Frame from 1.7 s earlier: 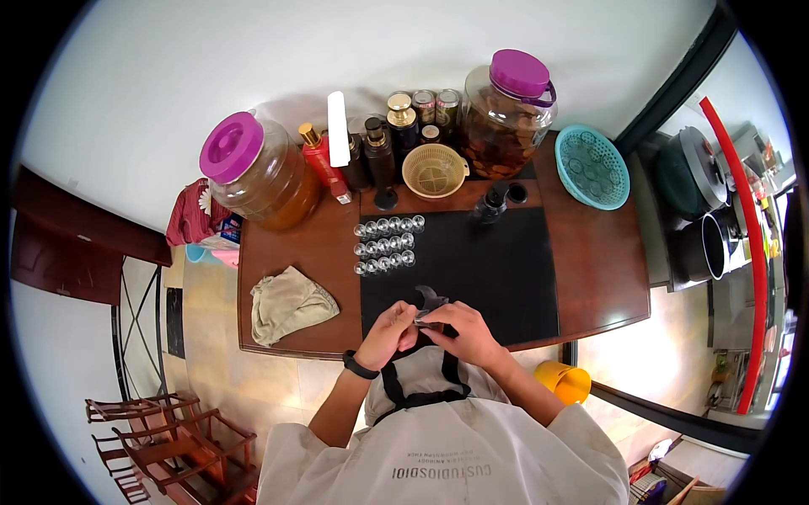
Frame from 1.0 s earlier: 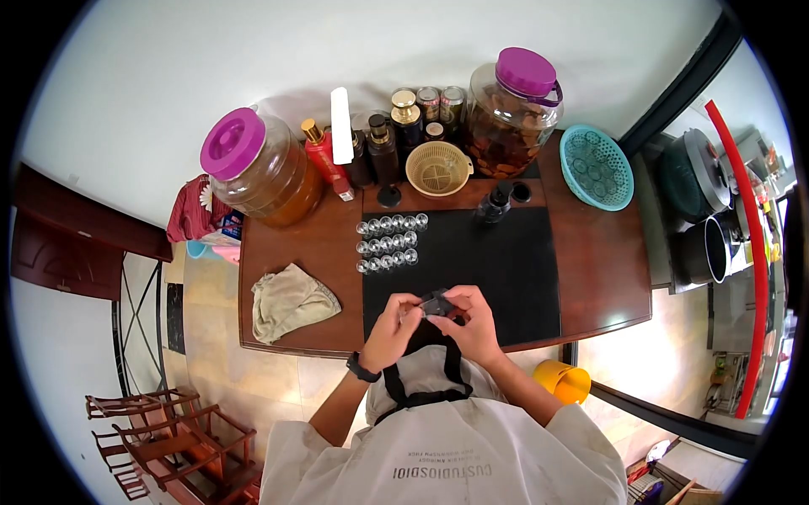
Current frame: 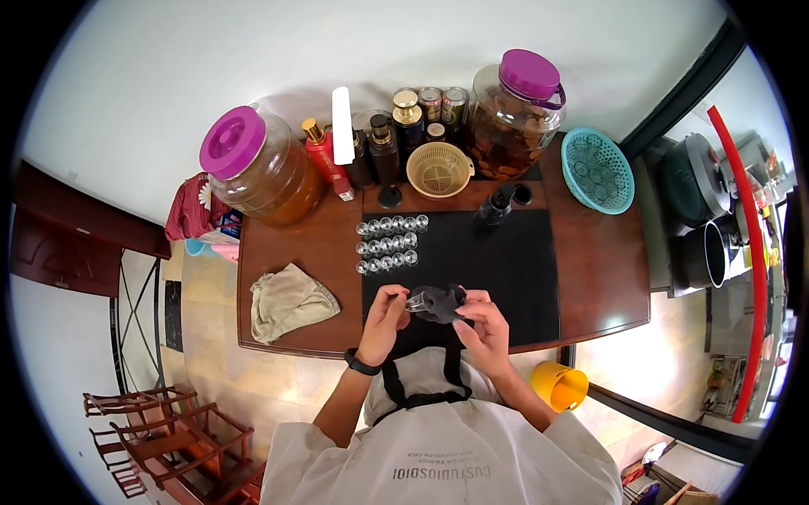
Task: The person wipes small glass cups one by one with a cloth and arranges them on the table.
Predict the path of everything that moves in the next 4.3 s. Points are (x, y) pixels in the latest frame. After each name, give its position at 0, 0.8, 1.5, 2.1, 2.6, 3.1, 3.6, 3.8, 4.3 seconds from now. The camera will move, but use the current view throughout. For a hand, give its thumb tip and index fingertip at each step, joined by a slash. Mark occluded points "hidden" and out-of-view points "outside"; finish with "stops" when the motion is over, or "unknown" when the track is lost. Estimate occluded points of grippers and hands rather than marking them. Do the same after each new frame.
dark grey cloth: (439, 303) (440, 302) (441, 301) (440, 321) (410, 306) (424, 329) (399, 321) (412, 318) (423, 311)
small stemmed glass cup: (416, 303) hidden hidden (455, 288) (433, 302) (450, 294) (466, 287) (427, 289) (454, 289)
left hand: (403, 296)/(406, 293) (440, 305)/(443, 292) (426, 291)/(438, 288) (440, 335)/(433, 324) (395, 299)/(401, 291) (424, 330)/(426, 299) (386, 309)/(396, 297) (398, 307)/(409, 293) (408, 315)/(415, 289)
right hand: (451, 324)/(456, 308) (448, 295)/(442, 304) (425, 321)/(432, 310) (453, 297)/(459, 268) (431, 304)/(438, 299) (439, 307)/(437, 302) (485, 273)/(479, 284) (442, 295)/(437, 282) (438, 299)/(433, 298)

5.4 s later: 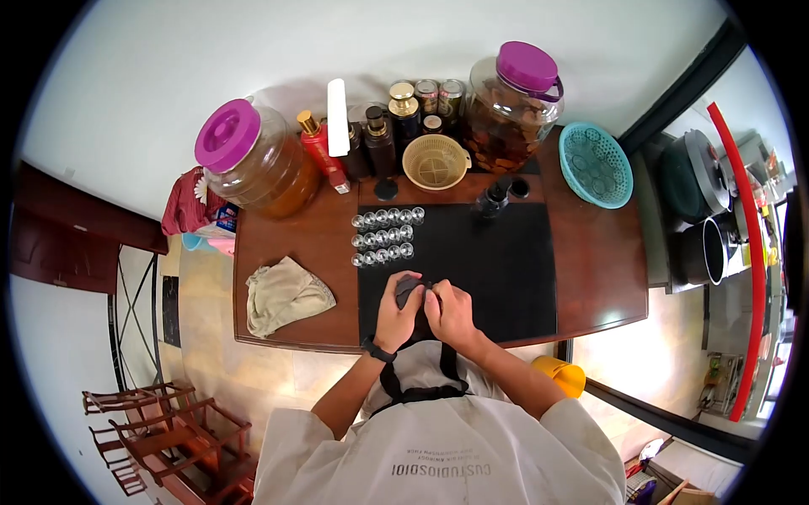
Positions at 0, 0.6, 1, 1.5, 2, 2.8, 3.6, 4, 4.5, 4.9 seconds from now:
dark grey cloth: (411, 297) (415, 302) (413, 312) (404, 316) (383, 314) (387, 318) (387, 317) (385, 315) (388, 312) (398, 295)
small stemmed glass cup: hidden hidden hidden (414, 309) (440, 291) (431, 240) (418, 229) stops
small stemmed glass cup: hidden hidden hidden hidden hidden hidden hidden hidden (435, 248) (427, 302)
left hand: (420, 288)/(417, 277) (426, 290)/(423, 279) (418, 296)/(420, 294) (403, 297)/(403, 287) (384, 301)/(382, 294) (384, 306)/(383, 304) (381, 304)/(381, 303) (380, 303)/(380, 303) (376, 296)/(385, 293) (391, 305)/(384, 287)
right hand: (431, 292)/(435, 297) (430, 297)/(435, 300) (417, 319)/(426, 313) (419, 313)/(421, 307) (441, 290)/(447, 287) (429, 244)/(433, 239) (434, 229)/(434, 218) (444, 161)/(444, 143) (441, 247)/(445, 234) (423, 310)/(423, 291)

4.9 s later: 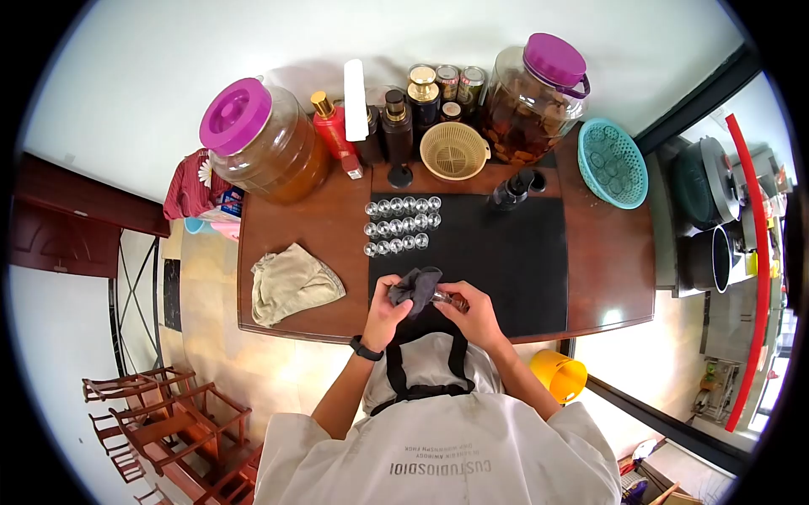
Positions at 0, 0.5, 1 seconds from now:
dark grey cloth: (416, 289) (428, 301) (414, 310)
left hand: (408, 300)/(401, 280) (424, 321)/(420, 293) (410, 306)/(407, 290)

